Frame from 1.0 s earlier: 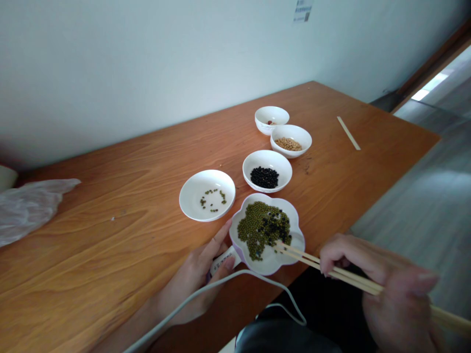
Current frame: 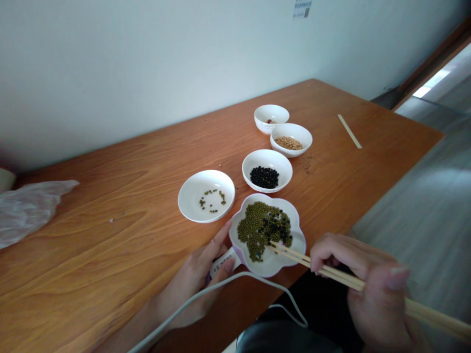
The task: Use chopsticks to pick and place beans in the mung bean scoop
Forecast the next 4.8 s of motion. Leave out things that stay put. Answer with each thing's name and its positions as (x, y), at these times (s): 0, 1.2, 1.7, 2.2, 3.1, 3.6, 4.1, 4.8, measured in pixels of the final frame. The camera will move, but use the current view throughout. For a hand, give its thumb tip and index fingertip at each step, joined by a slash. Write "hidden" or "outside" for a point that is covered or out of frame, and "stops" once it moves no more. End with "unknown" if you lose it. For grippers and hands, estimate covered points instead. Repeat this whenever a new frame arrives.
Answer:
pair of wooden chopsticks: (349, 280) hidden (346, 265) (349, 270) (344, 269) (364, 247) (352, 224) (346, 262)

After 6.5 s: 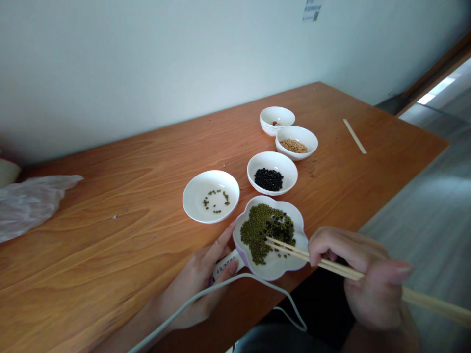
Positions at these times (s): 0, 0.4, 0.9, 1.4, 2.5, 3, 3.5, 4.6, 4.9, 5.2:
pair of wooden chopsticks: (347, 273) (346, 271) (345, 270) (348, 270) (345, 271) (350, 272) (365, 233) (342, 264) stops
right hand: (405, 276)/(318, 273) (392, 270)/(315, 272) (401, 274)/(316, 272) (402, 275)/(318, 273) (394, 276)/(314, 273) (401, 279)/(318, 274) (451, 272)/(367, 269) (398, 269)/(310, 264) (392, 266)/(307, 263) (398, 265)/(310, 263)

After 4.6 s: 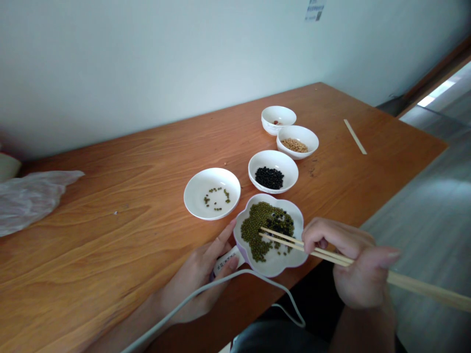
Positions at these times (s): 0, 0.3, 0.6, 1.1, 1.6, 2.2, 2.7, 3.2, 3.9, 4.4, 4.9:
pair of wooden chopsticks: (341, 260) (339, 259) (341, 259) (337, 259) (343, 262) (338, 258) (351, 255) (371, 212) (357, 272) (352, 269) (360, 272)
right hand: (397, 264)/(310, 260) (391, 261)/(307, 260) (397, 260)/(310, 260) (377, 253)/(306, 259) (404, 263)/(310, 260) (378, 248)/(306, 259) outside/(335, 254) outside/(349, 201) (401, 267)/(321, 269) (387, 259)/(318, 266) (419, 276)/(324, 268)

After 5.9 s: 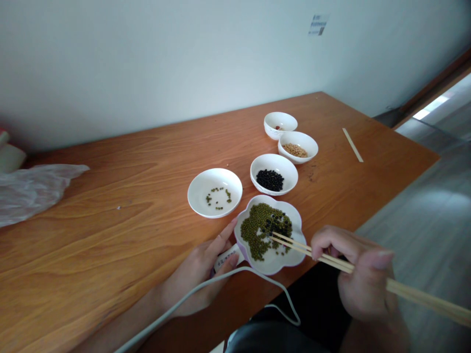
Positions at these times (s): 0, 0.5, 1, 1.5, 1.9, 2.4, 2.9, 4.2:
right hand: (381, 260)/(318, 266) (379, 257)/(317, 266) (388, 270)/(318, 267) (388, 275)/(315, 266) (375, 259)/(316, 266) (375, 262)/(314, 264) (379, 264)/(312, 263) (382, 265)/(315, 267)

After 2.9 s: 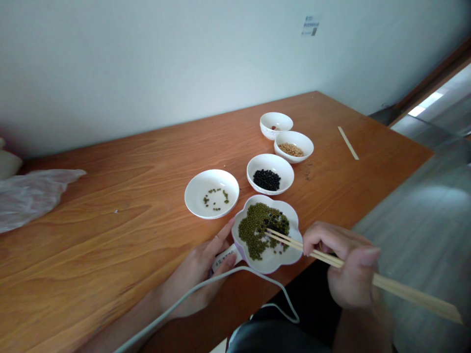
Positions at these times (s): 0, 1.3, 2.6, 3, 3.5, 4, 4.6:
pair of wooden chopsticks: (339, 263) (343, 266) (370, 225) (348, 272) (344, 271) (339, 267) (331, 264)
right hand: (369, 258)/(308, 260) (372, 259)/(310, 264) outside/(364, 228) (398, 270)/(316, 271) (383, 268)/(311, 267) (376, 266)/(306, 264) (352, 251)/(301, 264)

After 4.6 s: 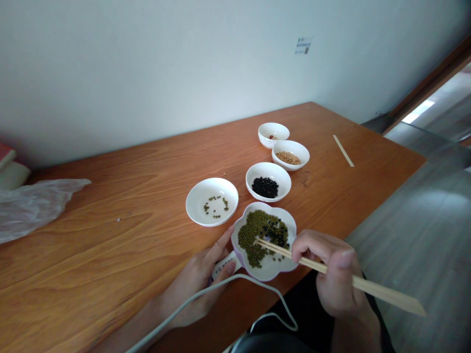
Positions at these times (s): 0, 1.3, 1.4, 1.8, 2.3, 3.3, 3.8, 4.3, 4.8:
pair of wooden chopsticks: (326, 270) (331, 271) (334, 273) (335, 274) (341, 275) (327, 267) (328, 268) (363, 249) (354, 280)
right hand: (344, 256)/(298, 271) (358, 263)/(303, 272) (361, 268)/(304, 272) (366, 272)/(306, 274) (375, 274)/(308, 272) (344, 254)/(299, 265) (342, 252)/(298, 267) outside/(355, 245) (454, 290)/(335, 280)

